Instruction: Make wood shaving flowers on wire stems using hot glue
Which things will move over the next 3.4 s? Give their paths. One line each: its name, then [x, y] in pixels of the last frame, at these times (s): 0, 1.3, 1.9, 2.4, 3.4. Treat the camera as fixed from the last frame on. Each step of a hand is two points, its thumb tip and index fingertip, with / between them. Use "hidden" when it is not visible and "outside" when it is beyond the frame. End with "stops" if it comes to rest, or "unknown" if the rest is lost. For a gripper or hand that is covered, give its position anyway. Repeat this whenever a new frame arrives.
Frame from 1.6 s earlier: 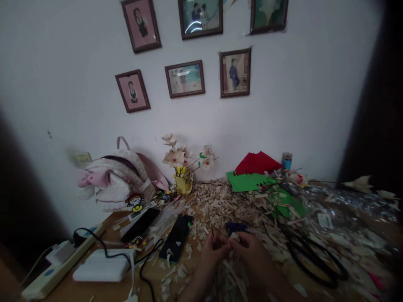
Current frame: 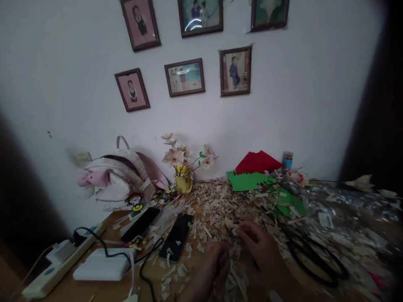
left hand: [227, 240]/[221, 262] [232, 250]/[223, 267] [227, 244]/[221, 262] [229, 248]/[223, 265] [230, 249]/[224, 267]

